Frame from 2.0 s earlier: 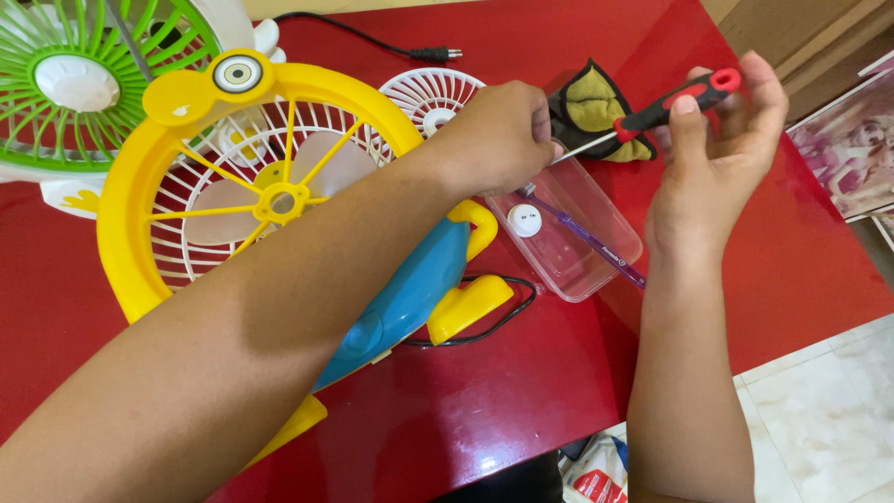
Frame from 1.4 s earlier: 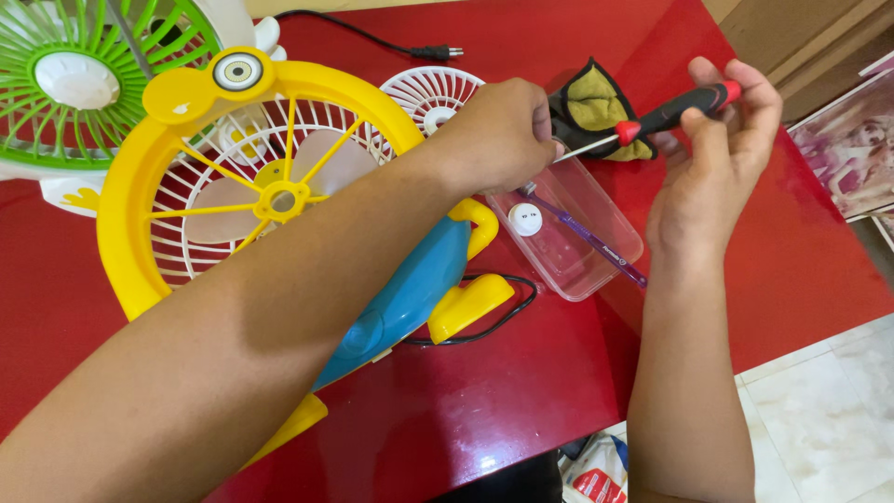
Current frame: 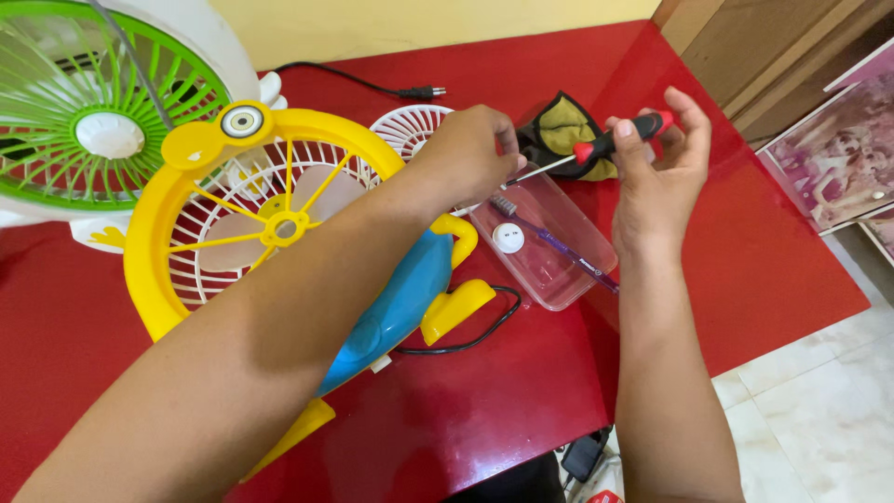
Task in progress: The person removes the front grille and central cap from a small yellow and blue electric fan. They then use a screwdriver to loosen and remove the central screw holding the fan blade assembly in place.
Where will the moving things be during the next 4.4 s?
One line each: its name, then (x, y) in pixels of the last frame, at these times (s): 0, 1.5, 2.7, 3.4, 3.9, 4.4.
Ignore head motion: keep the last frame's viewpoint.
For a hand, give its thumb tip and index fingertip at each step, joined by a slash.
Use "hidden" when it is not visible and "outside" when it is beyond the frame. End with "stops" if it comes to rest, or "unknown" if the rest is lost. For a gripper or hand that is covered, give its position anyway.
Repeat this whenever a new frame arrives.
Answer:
right hand: (620, 127)/(663, 102) (656, 147)/(653, 120) (663, 144)/(662, 118) (660, 144)/(659, 117) (649, 133)/(657, 110) (645, 119)/(640, 101)

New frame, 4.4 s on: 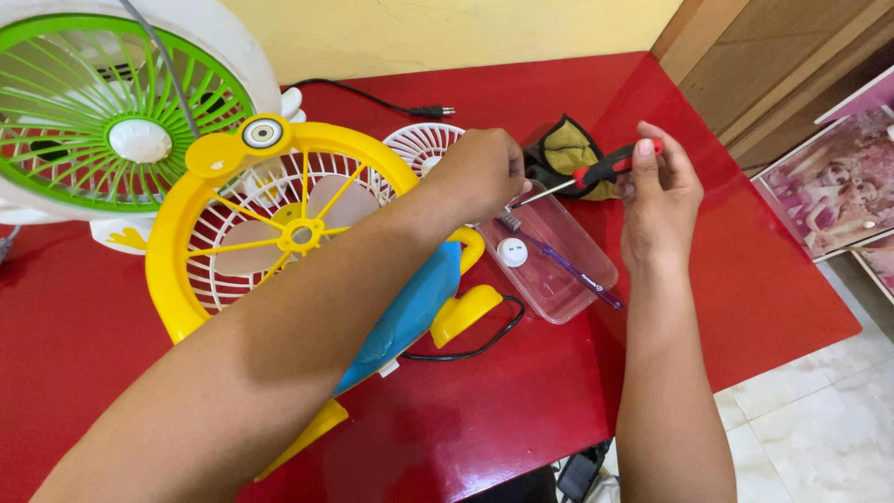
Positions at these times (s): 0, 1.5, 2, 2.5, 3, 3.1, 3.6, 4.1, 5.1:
right hand: (644, 143)/(640, 126) (653, 151)/(639, 134) (650, 152)/(642, 132) (649, 154)/(639, 131) (646, 160)/(638, 133) (651, 164)/(641, 132) (631, 156)/(639, 143) (625, 155)/(641, 138) (637, 145)/(647, 132)

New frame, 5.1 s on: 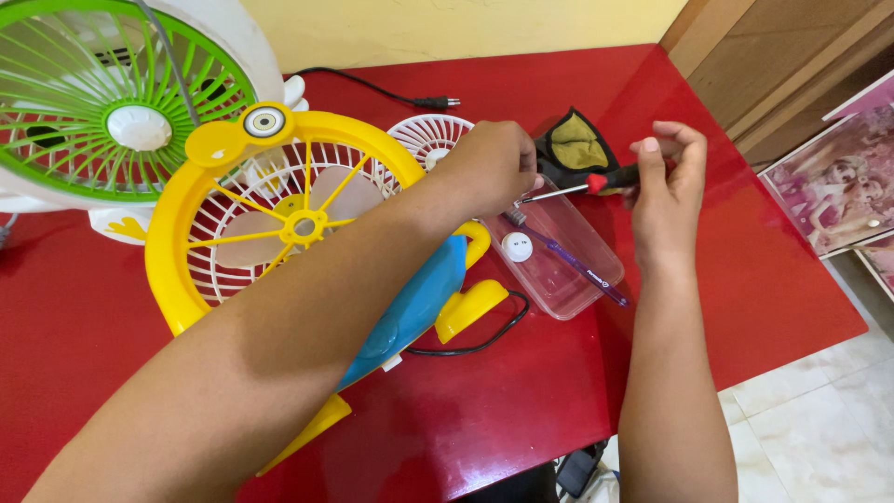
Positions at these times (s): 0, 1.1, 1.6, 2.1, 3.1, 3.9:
red and black screwdriver: (601, 182) (601, 182) (600, 181) (606, 167) stops

